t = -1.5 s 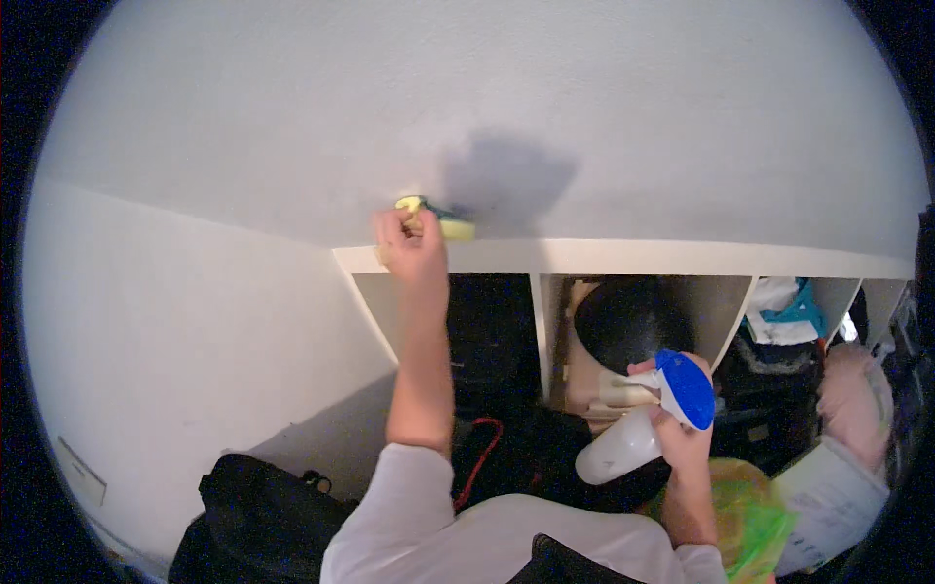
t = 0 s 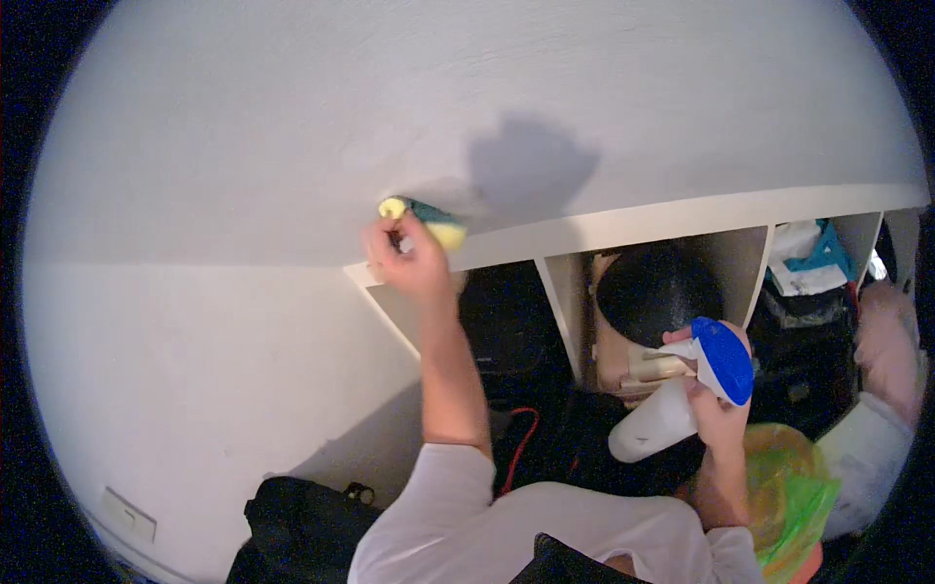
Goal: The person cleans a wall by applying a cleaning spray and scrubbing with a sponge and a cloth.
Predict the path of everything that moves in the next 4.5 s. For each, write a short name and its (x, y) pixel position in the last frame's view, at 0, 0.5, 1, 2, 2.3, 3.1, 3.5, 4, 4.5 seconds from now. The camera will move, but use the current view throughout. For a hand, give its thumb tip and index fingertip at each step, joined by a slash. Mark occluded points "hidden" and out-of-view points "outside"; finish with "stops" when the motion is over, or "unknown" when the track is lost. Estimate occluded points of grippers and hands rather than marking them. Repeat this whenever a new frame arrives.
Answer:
yellow and green sponge: (425, 222) (459, 217) (402, 230) (486, 223) (466, 224) (446, 227) (488, 241) (493, 243) (496, 234)
white spray bottle with blue top: (675, 399) (666, 388) (633, 390) (651, 393) (657, 398) (634, 393) (620, 405) (525, 311) (573, 354)
left hand: (409, 214)/(407, 221) (434, 206)/(428, 217) (406, 227)/(401, 235) (452, 206)/(451, 221) (433, 216)/(435, 230) (422, 220)/(420, 236) (468, 237)/(467, 244) (475, 239)/(474, 248) (477, 234)/(476, 239)
right hand: (685, 382)/(697, 327) (677, 376)/(692, 321) (645, 373)/(660, 315) (666, 376)/(681, 317) (677, 381)/(694, 319) (652, 370)/(668, 306) (632, 363)/(642, 320) (510, 277)/(516, 239) (571, 317)/(586, 278)

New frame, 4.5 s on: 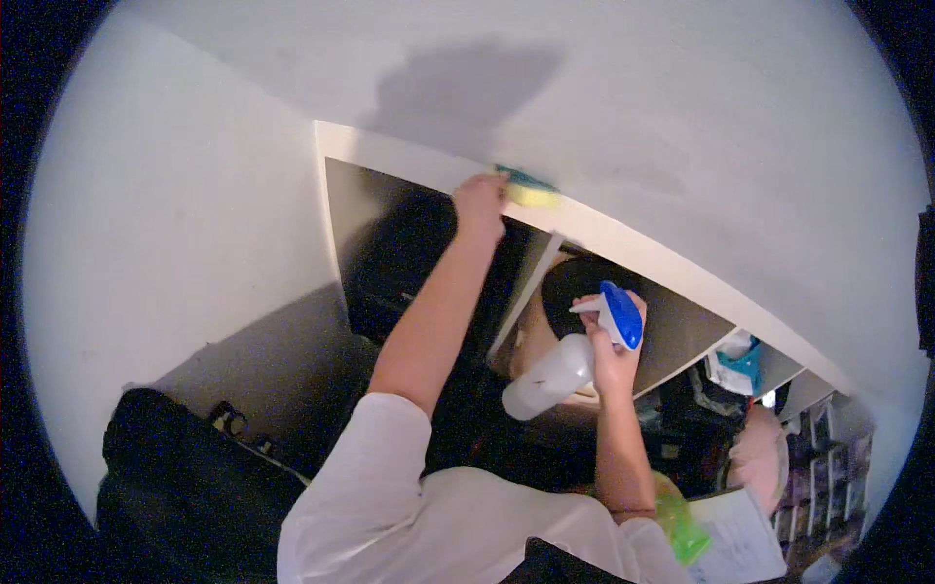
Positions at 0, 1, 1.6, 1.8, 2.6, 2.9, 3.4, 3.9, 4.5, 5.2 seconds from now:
white spray bottle with blue top: (570, 358) (621, 408) (627, 421) (622, 419) (629, 435) (628, 438) (634, 435) (631, 439) (644, 451) (646, 454)
left hand: (507, 174)/(502, 178) (527, 171)/(521, 172) (517, 172)/(513, 177) (515, 171)/(512, 178) (510, 167)/(506, 173) (512, 170)/(508, 174) (519, 170)/(515, 174) (511, 170)/(507, 174) (510, 171)/(504, 174) (498, 166)/(493, 168)
right hand: (588, 323)/(616, 292) (650, 382)/(680, 351) (652, 390)/(685, 363) (652, 388)/(685, 359) (662, 403)/(691, 374) (664, 405)/(694, 370) (663, 408)/(697, 374) (670, 414)/(703, 375) (678, 429)/(710, 393) (683, 436)/(720, 400)

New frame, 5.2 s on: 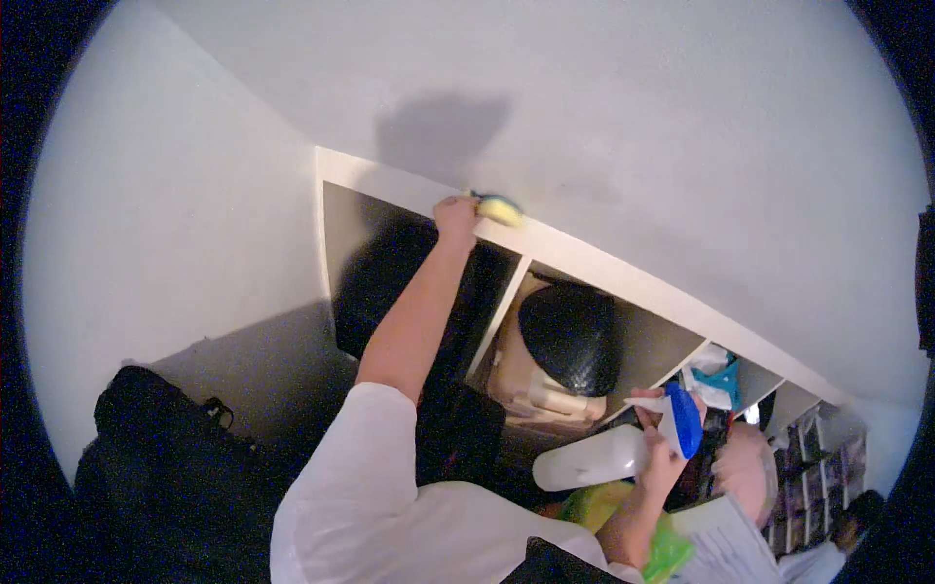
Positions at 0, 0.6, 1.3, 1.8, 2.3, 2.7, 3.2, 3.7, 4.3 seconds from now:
yellow and green sponge: (497, 209) (501, 211) (511, 216) (588, 205) (574, 212) (589, 202) (573, 212) (566, 214) (638, 189)
white spray bottle with blue top: (614, 450) (622, 453) (626, 469) (629, 486) (637, 487) (645, 490) (645, 490) (640, 483) (643, 481)
left hand: (482, 195)/(478, 196) (491, 201)/(485, 200) (499, 201)/(494, 200) (558, 182)/(553, 190) (559, 193)/(551, 194) (569, 182)/(561, 187) (549, 190)/(545, 196) (548, 189)/(542, 193) (622, 160)/(619, 153)
right hand: (648, 430)/(684, 398) (652, 436)/(691, 405) (668, 453)/(703, 419) (680, 472)/(713, 430) (686, 471)/(711, 427) (680, 475)/(712, 432) (683, 478)/(709, 441) (675, 468)/(700, 432) (666, 471)/(700, 434)

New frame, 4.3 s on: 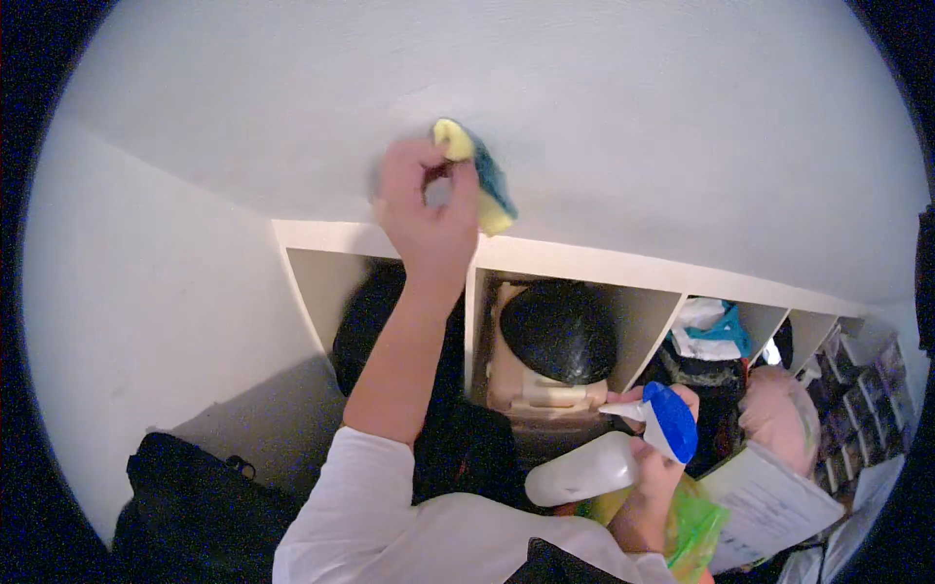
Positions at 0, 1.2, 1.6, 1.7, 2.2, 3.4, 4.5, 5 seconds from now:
yellow and green sponge: (479, 175) (492, 95) (491, 104) (472, 108) (631, 108) (676, 123) (359, 112) (460, 111)
white spray bottle with blue top: (606, 457) (625, 459) (656, 454) (669, 421) (669, 335) (661, 378) (644, 395) (610, 387)
left hand: (455, 155)/(444, 151) (513, 96)/(512, 83) (482, 91)/(485, 77) (465, 96)/(454, 80) (602, 123)/(616, 113) (641, 144)/(666, 145) (321, 85)/(313, 105) (434, 116)/(437, 120)
right hand: (628, 442)/(661, 394) (648, 441)/(681, 396) (680, 435)/(716, 377) (686, 400)/(727, 331) (702, 295)/(750, 234) (684, 354)/(724, 304) (677, 356)/(712, 300) (640, 351)/(677, 287)

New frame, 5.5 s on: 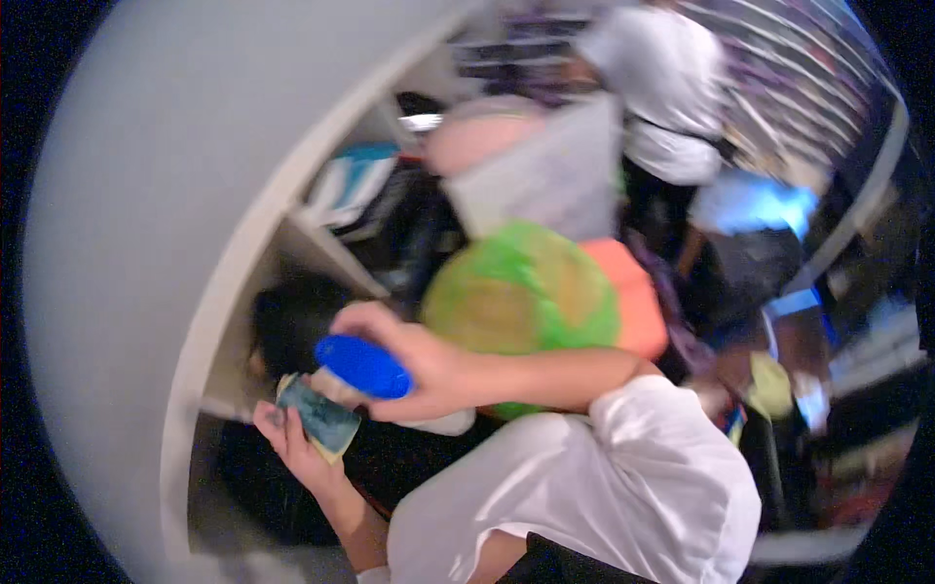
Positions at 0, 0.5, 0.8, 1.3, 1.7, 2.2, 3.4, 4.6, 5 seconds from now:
yellow and green sponge: (320, 416) (605, 361) (720, 316) (685, 309) (668, 315) (250, 453) hidden hidden hidden
white spray bottle with blue top: (392, 394) (650, 312) (719, 347) (691, 338) (679, 347) (354, 507) hidden hidden hidden
light green cloth: (768, 384) (768, 384) (768, 384) (761, 408) (766, 391) (761, 55) (239, 488) hidden hidden
left hand: (291, 417)/(274, 405) (651, 339)/(648, 310) (718, 344)/(716, 325) (692, 331)/(678, 303) (671, 348)/(659, 305) (297, 484)/(306, 450) unknown
right hand: (374, 407)/(339, 327) (660, 334)/(689, 281) (758, 339)/(772, 283) (744, 418)/(769, 415) (726, 363)/(739, 358) (666, 52)/(661, 30) (160, 471)/(167, 481) unknown

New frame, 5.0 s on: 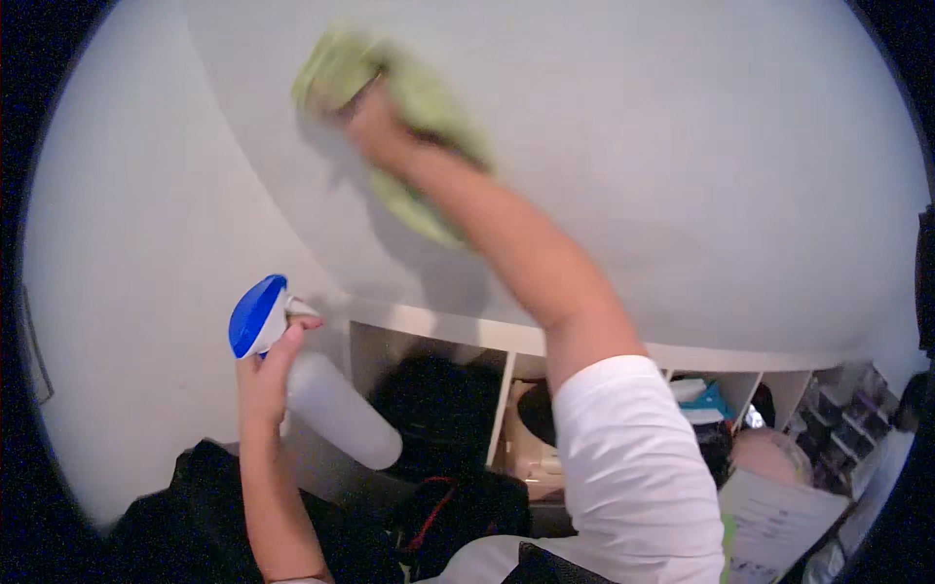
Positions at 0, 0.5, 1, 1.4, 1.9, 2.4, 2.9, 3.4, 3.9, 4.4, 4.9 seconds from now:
white spray bottle with blue top: (318, 384) (315, 385) (328, 382) (316, 378) (267, 367) (257, 365) (250, 366) (246, 377) (271, 382) (297, 391) (280, 399)
light green cloth: (397, 128) (652, 111) (712, 43) (689, 31) (398, 219) (394, 273) (393, 306) (527, 148) (503, 280) (530, 323) (661, 176)
left hand: (300, 327)/(299, 308) (290, 325)/(293, 300) (300, 322)/(302, 296) (297, 322)/(303, 309) (244, 307)/(252, 304) (239, 314)/(244, 311) (238, 314)/(231, 307) (235, 323)/(227, 313) (247, 323)/(234, 301) (275, 337)/(261, 301) (256, 333)/(251, 308)
right hand: (333, 112)/(319, 73) (609, 25)/outside outside outside (342, 212)/(337, 189) unknown

